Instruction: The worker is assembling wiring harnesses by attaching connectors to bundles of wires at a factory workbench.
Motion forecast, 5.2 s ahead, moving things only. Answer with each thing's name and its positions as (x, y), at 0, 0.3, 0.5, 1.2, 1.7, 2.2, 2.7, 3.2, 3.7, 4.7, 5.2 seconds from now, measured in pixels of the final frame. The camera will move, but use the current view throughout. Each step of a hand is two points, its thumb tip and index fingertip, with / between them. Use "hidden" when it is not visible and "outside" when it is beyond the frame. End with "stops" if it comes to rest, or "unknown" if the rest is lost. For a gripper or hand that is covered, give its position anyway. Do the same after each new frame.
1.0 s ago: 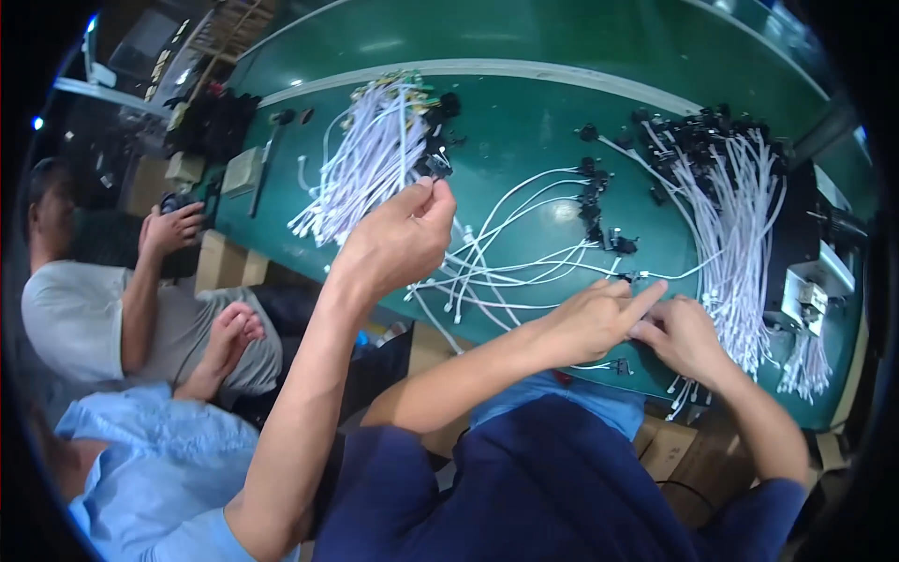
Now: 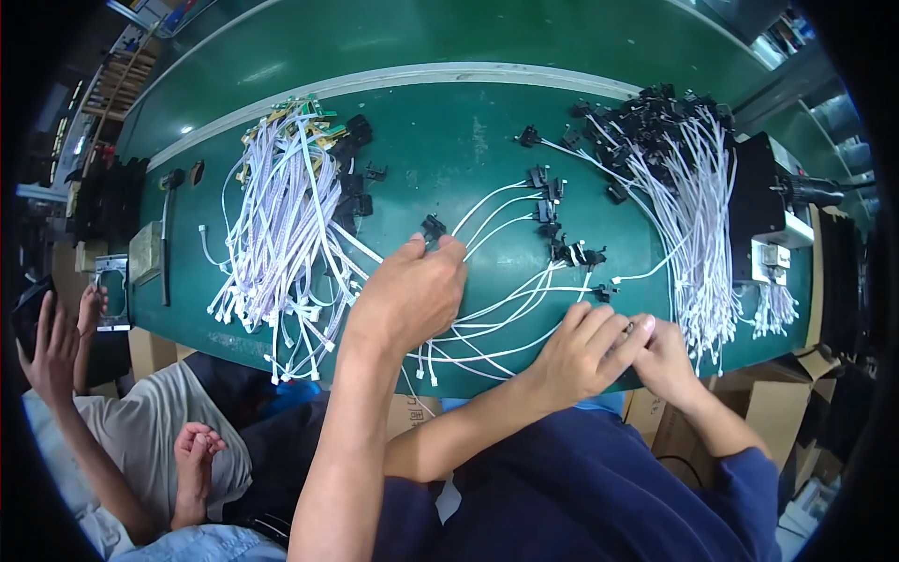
black connector with white wire: (433, 228) (433, 228) (433, 228) (416, 251) (418, 257) (468, 200) stops
black connector with pinkish-white wire: hidden (627, 322) (623, 335) (618, 335) (617, 335) (610, 313) (614, 304) stops
small black plastic housing: hidden hidden hidden hidden hidden hidden hidden (383, 166) (495, 261) (599, 409) (578, 363)
left hand: (624, 349)/(652, 319) (611, 355)/(629, 315) (519, 304)/(513, 265) (425, 275)/(405, 229) (431, 279)/(408, 231) (443, 242)/(428, 185) (340, 259)/(332, 252) (377, 175)/(376, 158) (484, 265)/(488, 245) (591, 425)/(595, 395) (570, 379)/(563, 319)
right hand: (621, 337)/(624, 339) (608, 347)/(621, 342) (605, 352)/(618, 338) (607, 352)/(614, 335) (605, 348)/(613, 332) (599, 325)/(622, 335) (612, 380)/(619, 356) (608, 373)/(616, 353) (612, 365)/(624, 338) (611, 399)/(597, 395) (609, 370)/(613, 354)

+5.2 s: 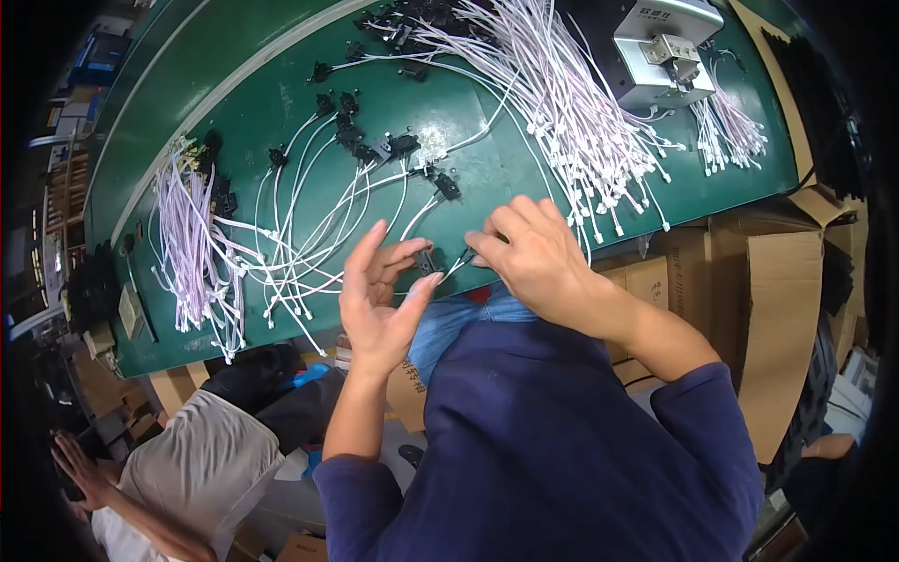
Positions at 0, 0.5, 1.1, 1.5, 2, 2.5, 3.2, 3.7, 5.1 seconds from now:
small black plastic housing: (426, 260) (471, 254) (469, 260) (439, 271) (455, 256) hidden hidden hidden (414, 160)
white wire with small circuit board: (402, 292) (422, 278) hidden hidden hidden (370, 288) (391, 286) (381, 289) (382, 248)
left hand: (432, 280)/(376, 220) (468, 273)/(419, 201) (465, 283)/(423, 217) (447, 279)/(423, 211) (462, 261)/(447, 190) (483, 263)/(462, 198) (495, 254)/(486, 208) (493, 255)/(487, 206) (384, 185)/(318, 136)
right hand: (488, 257)/(480, 238) (500, 273)/(493, 260) unknown

